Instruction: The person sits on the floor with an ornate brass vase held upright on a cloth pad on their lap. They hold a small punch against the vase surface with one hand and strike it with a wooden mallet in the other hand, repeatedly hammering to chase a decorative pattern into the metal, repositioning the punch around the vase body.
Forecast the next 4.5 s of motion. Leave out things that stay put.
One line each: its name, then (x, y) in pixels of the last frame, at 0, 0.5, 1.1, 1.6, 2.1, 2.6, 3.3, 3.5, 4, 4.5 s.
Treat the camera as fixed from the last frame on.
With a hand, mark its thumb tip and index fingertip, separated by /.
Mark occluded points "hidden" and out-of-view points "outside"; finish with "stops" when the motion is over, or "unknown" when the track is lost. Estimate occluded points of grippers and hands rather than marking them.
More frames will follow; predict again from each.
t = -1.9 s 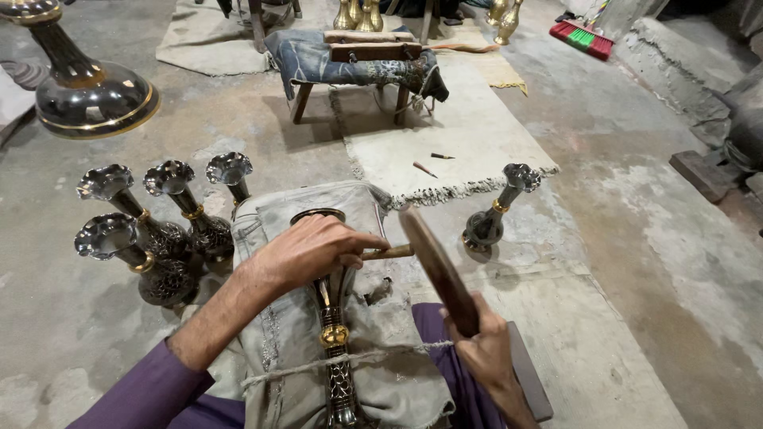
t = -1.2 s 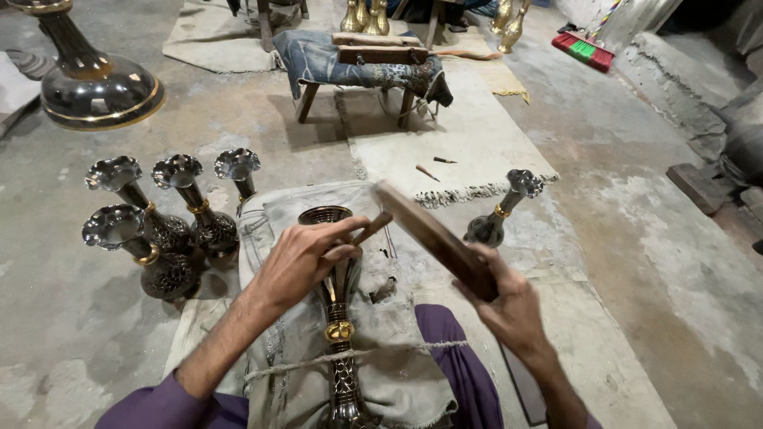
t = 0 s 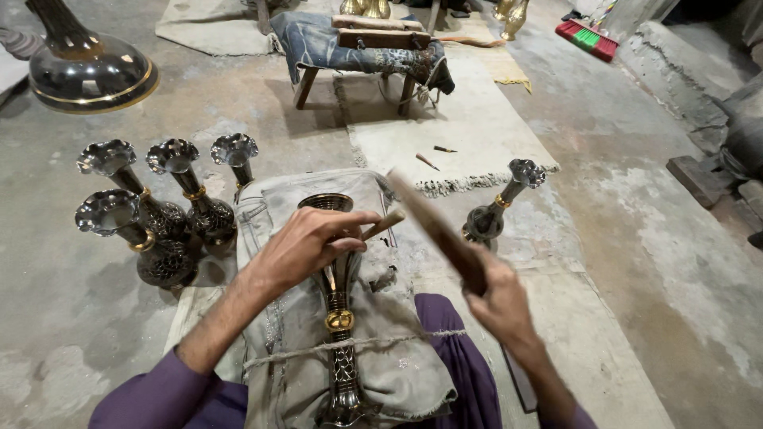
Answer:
flat wooden mallet stick: (441, 235) (450, 258) (503, 292) (480, 306) (460, 277) (490, 255) (495, 184) (446, 204) (433, 113) (382, 174)
small metal chasing punch: (376, 228) (389, 242) (398, 259) (399, 268) (398, 265) (394, 249) (368, 229) (364, 229) (338, 225) (329, 227)
left hand: (361, 252)/(380, 218) (370, 253)/(394, 231) (374, 262)/(404, 246) (374, 267)/(403, 258) (372, 257)/(403, 254) (366, 250)/(393, 238) (355, 251)/(367, 218) (353, 247)/(360, 215) (340, 246)/(334, 211) (338, 242)/(328, 214)
right hand: (468, 285)/(463, 244) (469, 300)/(471, 273) (459, 300)/(473, 292) (458, 294)/(464, 303) (464, 289)/(466, 283) (488, 278)/(496, 267) (493, 251)/(523, 202) (507, 229)/(489, 189) (486, 187)/(485, 118) (444, 183)/(389, 144)

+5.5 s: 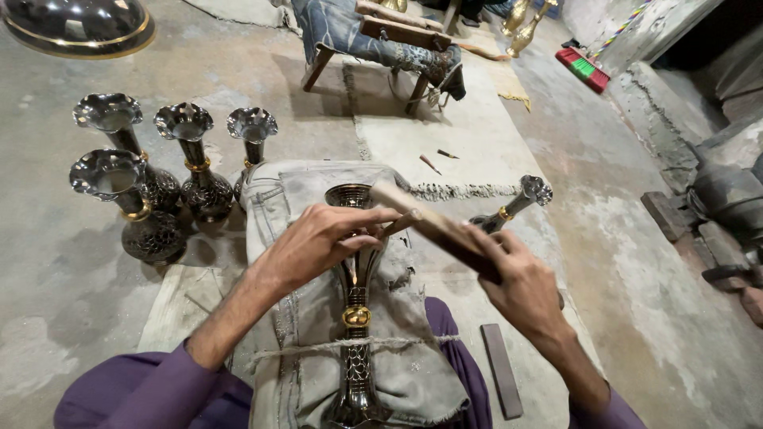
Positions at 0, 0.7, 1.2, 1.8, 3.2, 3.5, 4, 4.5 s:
flat wooden mallet stick: (444, 236) (508, 238) (468, 261) (519, 283) (459, 185) (410, 157) (411, 163) (469, 227)
small metal chasing punch: (393, 226) (398, 240) (398, 248) (395, 255) (358, 228) (342, 223) (340, 226) (380, 220)
left hand: (378, 248)/(400, 212) (370, 254)/(398, 228) (374, 257)/(406, 235) (367, 255)/(404, 241) (351, 248)/(354, 216) (349, 249)/(340, 212) (354, 246)/(339, 214) (368, 244)/(375, 209)
right hand: (482, 274)/(470, 225) (500, 280)/(522, 235) (492, 285)/(501, 261) (502, 280)/(525, 258) (509, 211)/(501, 160) (482, 195)/(449, 138) (463, 182)/(426, 133) (504, 250)/(468, 205)

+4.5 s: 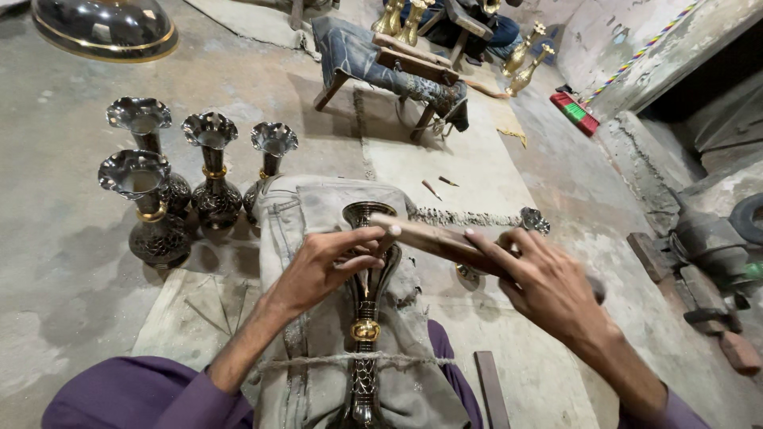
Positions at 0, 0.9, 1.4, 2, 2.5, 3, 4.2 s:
flat wooden mallet stick: (471, 253) (488, 238) (514, 283) (515, 266) (483, 270) (489, 252) (534, 259)
small metal chasing punch: (386, 240) (389, 247) (395, 267) (379, 223) (390, 229) (399, 242) (400, 248)
left hand: (372, 262)/(383, 229) (374, 266)/(385, 235) (377, 281)/(398, 258) (368, 247)/(378, 212) (377, 250)/(393, 215) (381, 259)/(402, 228) (380, 262)/(405, 240)
right hand: (503, 277)/(472, 231) (517, 268)/(521, 222) (523, 289)/(539, 257) (514, 308)/(534, 267) (501, 288)/(490, 250) (517, 274)/(528, 243) (524, 280)/(560, 242)

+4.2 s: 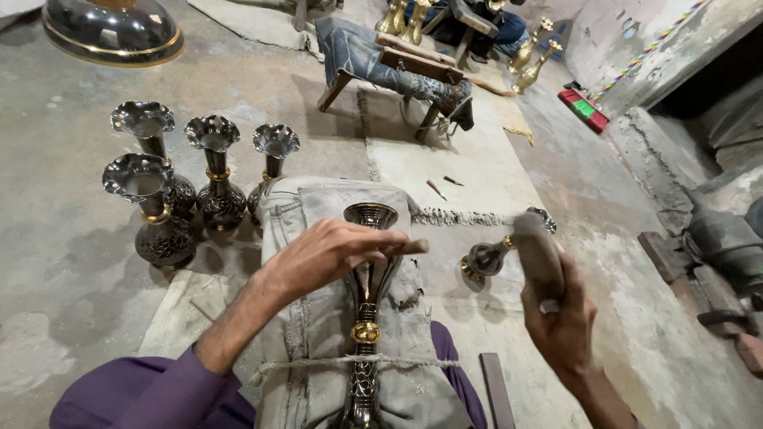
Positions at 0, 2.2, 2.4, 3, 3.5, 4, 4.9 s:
flat wooden mallet stick: (539, 260) (474, 407) (473, 418) (495, 406) (488, 370) (397, 288) (434, 266)
small metal chasing punch: (403, 249) hidden hidden (216, 260) (354, 256) (374, 268) (365, 262)
right hand: (529, 281)/(566, 242) (428, 426)/(447, 406) outside/(448, 413) outside/(499, 400) (437, 377)/(442, 379) (413, 337)/(429, 293) (460, 316)/(476, 269)

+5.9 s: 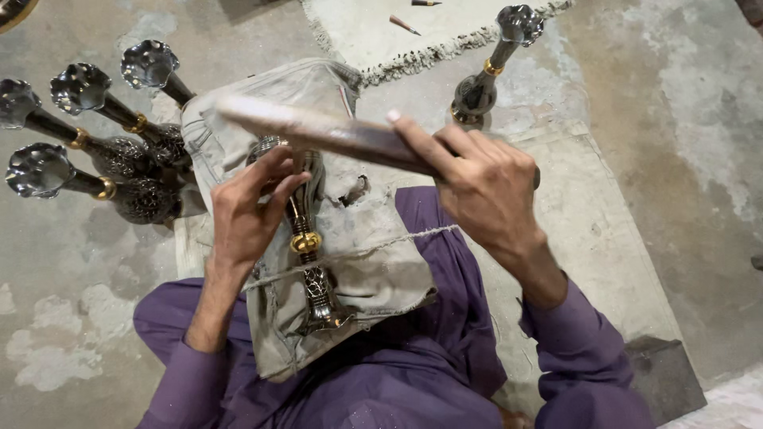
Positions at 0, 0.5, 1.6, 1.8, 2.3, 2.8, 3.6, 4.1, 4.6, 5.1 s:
flat wooden mallet stick: (364, 141) (411, 149) (428, 174) (426, 173) (400, 162) (400, 136) (312, 101) (232, 116) (303, 115) (355, 116)
small metal chasing punch: (297, 161) (328, 150) (348, 164) (346, 162) (347, 160) (327, 145) (279, 152) (276, 160) (282, 156) (260, 164)
left hand: (298, 177)/(288, 144) (316, 173)/(329, 149) (318, 172)/(345, 153) (325, 176)/(349, 152) (324, 173)/(344, 148) (313, 169)/(320, 136) (295, 169)/(270, 138) (294, 170)/(267, 148) (296, 169)/(271, 142) (286, 167)/(244, 151)
right hand: (427, 153)/(405, 118) (435, 209)/(443, 158) (412, 205)/(425, 184) (414, 204)/(425, 182) (425, 208)/(430, 181) (445, 186)/(444, 146) (407, 128)/(382, 90) (381, 124)/(349, 98) (412, 130)/(398, 111) (420, 126)/(406, 100)

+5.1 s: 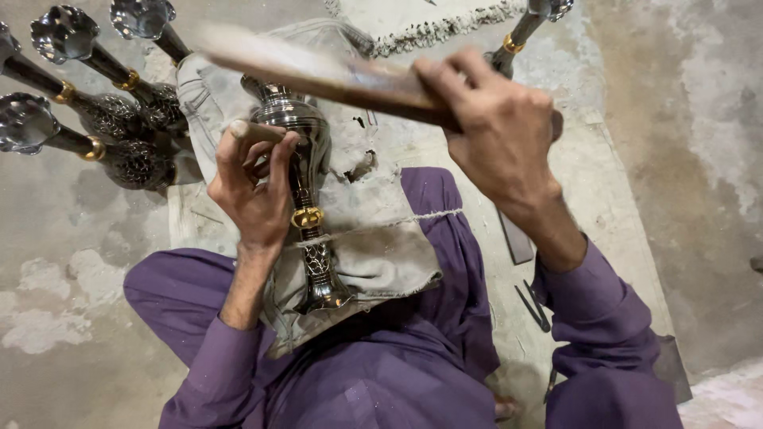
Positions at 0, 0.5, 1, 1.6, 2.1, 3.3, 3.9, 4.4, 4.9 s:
flat wooden mallet stick: (364, 86) (335, 104) (339, 95) (344, 106) (353, 81) (390, 114) (415, 109) (385, 140) (426, 124)
small metal chasing punch: (260, 132) (265, 130) (270, 128) (274, 144) (303, 116) (345, 127) (336, 120) (339, 130) (340, 135)
left hand: (288, 137)/(244, 117) (276, 138)/(236, 116) (286, 130)/(250, 103) (294, 138)/(269, 112) (305, 139)/(293, 96) (328, 148)/(344, 112) (326, 146)/(338, 110) (326, 155)/(340, 110) (325, 159)/(337, 123)
right hand: (433, 102)/(420, 72) (386, 83)/(361, 58) (393, 77)/(366, 55) (423, 92)/(403, 67) (441, 109)/(423, 74) (436, 162)/(434, 136) (439, 173)/(442, 136) (434, 176)/(422, 139) (448, 160)/(447, 131)

